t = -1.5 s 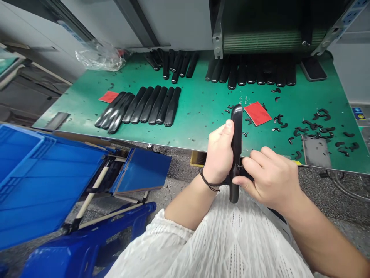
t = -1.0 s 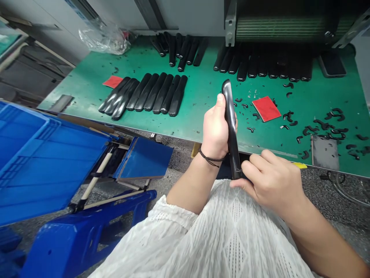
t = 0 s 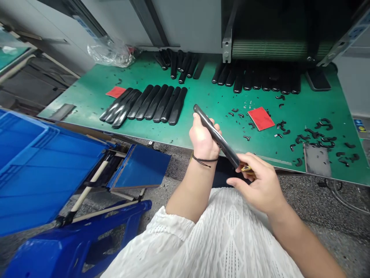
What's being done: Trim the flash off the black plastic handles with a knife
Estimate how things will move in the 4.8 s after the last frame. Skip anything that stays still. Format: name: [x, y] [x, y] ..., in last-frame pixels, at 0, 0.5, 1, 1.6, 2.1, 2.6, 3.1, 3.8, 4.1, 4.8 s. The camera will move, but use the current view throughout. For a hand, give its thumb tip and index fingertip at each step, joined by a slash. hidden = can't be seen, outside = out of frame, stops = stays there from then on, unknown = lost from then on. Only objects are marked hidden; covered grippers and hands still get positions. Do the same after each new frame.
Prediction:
yellow-handled trimming knife: [247, 169] [271, 175] [264, 168] [300, 168] [290, 169] [305, 166] [290, 166] [280, 167] [277, 164] [298, 150]
black plastic handle: [217, 137] [230, 149] [230, 151] [234, 159] [234, 159] [235, 157] [234, 157] [232, 157] [235, 159] [227, 157]
left hand: [195, 112]/[207, 119] [247, 147]/[237, 159] [252, 150]/[235, 161] [252, 140]/[235, 161] [252, 140]/[237, 162] [252, 139]/[240, 159] [250, 139]/[240, 160] [248, 139]/[239, 160] stops
right hand: [234, 173]/[237, 154] [252, 178]/[254, 166] [245, 190]/[262, 179] [247, 179]/[271, 180] [248, 173]/[269, 167] [249, 166]/[274, 164] [259, 170]/[269, 163] [256, 169]/[270, 170] [255, 171]/[270, 168] [278, 151]/[276, 150]

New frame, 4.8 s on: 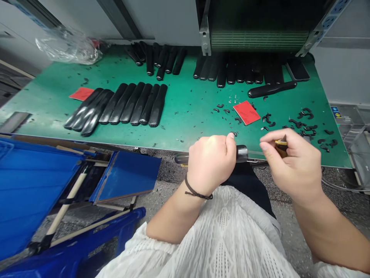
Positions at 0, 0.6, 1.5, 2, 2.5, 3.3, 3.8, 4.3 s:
yellow-handled trimming knife: [281, 144] [283, 152] [296, 100] [299, 87] [283, 112] [251, 180] [273, 151] [251, 194]
black plastic handle: [212, 157] [216, 157] [174, 47] [177, 57] hidden hidden hidden hidden
black plastic handle: [272, 89] [272, 89] [272, 89] [268, 90] [258, 104] [236, 172] [215, 143] [216, 143]
left hand: [231, 135]/[226, 158] [234, 136]/[228, 160] [178, 60]/[171, 51] [183, 47]/[179, 38] [225, 113]/[229, 105] [236, 144]/[250, 139] [198, 117]/[213, 112] [203, 117]/[218, 110]
right hand: [261, 146]/[260, 145] [238, 164]/[262, 163] unknown

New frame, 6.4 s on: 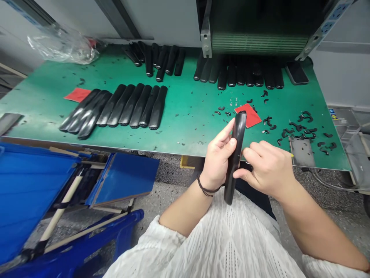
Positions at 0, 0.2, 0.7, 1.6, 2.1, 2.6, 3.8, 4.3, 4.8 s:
yellow-handled trimming knife: [267, 158] [264, 160] [256, 168] [245, 170] [251, 179] [256, 174] [269, 160] [286, 158] [263, 167]
black plastic handle: [235, 158] [231, 155] [226, 147] [205, 139] [216, 159] [220, 164] [228, 188] [233, 189] [230, 175]
left hand: [237, 137]/[236, 119] [234, 132]/[233, 116] [223, 124]/[222, 111] [191, 117]/[194, 116] [230, 161]/[229, 165] [234, 163]/[228, 175] [234, 169]/[238, 181] [235, 162]/[245, 172] [225, 138]/[234, 154]
right hand: [232, 171]/[250, 163] [229, 175]/[247, 166] [224, 183]/[240, 176] [231, 175]/[231, 161] [235, 184]/[237, 178] [232, 204]/[246, 183] [246, 188]/[254, 166] [241, 171]/[259, 165] [226, 192]/[244, 175]

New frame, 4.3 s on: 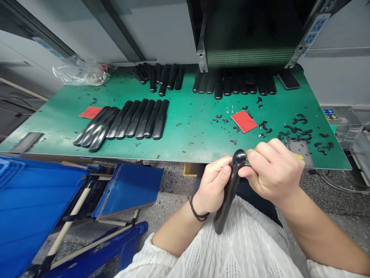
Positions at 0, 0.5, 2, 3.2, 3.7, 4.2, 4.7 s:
yellow-handled trimming knife: [275, 158] [256, 169] [249, 170] hidden [275, 96] [267, 163] [257, 182]
black plastic handle: [230, 191] [227, 177] [198, 145] [166, 111] [167, 118] stops
black plastic handle: hidden hidden hidden [252, 16] [246, 99] [246, 168] [220, 152]
left hand: [229, 164]/[239, 174] [219, 143]/[229, 158] [175, 120]/[185, 129] [176, 101]/[168, 93] [249, 113]/[250, 85] [250, 150]/[263, 154] [207, 132]/[218, 128]
right hand: [234, 172]/[253, 167] [222, 193]/[240, 177] [233, 178]/[232, 173] [245, 35]/[250, 26] [264, 75]/[252, 80] [250, 161]/[250, 166] [237, 187]/[236, 184]

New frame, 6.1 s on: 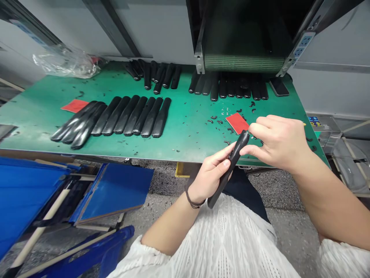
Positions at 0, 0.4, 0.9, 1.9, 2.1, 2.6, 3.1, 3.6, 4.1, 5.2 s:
yellow-handled trimming knife: [276, 129] [270, 139] [253, 153] [244, 172] [244, 173] [236, 180] [242, 181] [240, 181] [256, 173] [258, 163]
black plastic handle: hidden [230, 167] [225, 157] [214, 145] [212, 143] [202, 144] [215, 170] [209, 174] [210, 178] [223, 184]
right hand: [238, 149]/[256, 139] [236, 149]/[253, 146] [220, 170]/[239, 162] [213, 187]/[231, 181] [211, 190]/[231, 184] [215, 182]/[222, 181] [224, 188]/[227, 184] [217, 216]/[230, 187] [216, 207]/[235, 185] [229, 171]/[247, 169]

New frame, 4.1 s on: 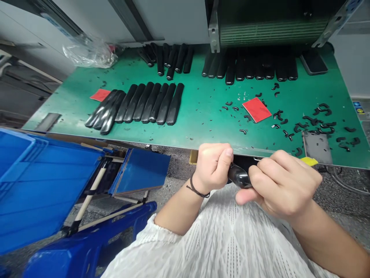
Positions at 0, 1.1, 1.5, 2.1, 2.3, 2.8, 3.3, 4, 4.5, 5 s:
yellow-handled trimming knife: [283, 166] [287, 155] [294, 154] [288, 158] [296, 155] [292, 149] [287, 153] [270, 163] [263, 168] [268, 171]
black plastic handle: [227, 168] [240, 176] [242, 178] [241, 176] [242, 176] [241, 176] [240, 172] [236, 155] [228, 142] [220, 137]
left hand: [232, 149]/[228, 169] [241, 163]/[240, 177] [243, 160]/[245, 176] [240, 164]/[238, 181] [240, 162]/[241, 178] [240, 153]/[245, 173] [240, 143]/[241, 166] [228, 124]/[241, 145] [217, 108]/[230, 129] [201, 106]/[216, 121]
right hand: [234, 200]/[254, 178] [250, 162]/[270, 161] [250, 163]/[267, 161] [253, 171]/[269, 167] [251, 167]/[269, 170] [251, 160]/[266, 151] [240, 162]/[262, 160] [232, 173]/[249, 170] [224, 189]/[245, 179] [226, 180]/[245, 179]

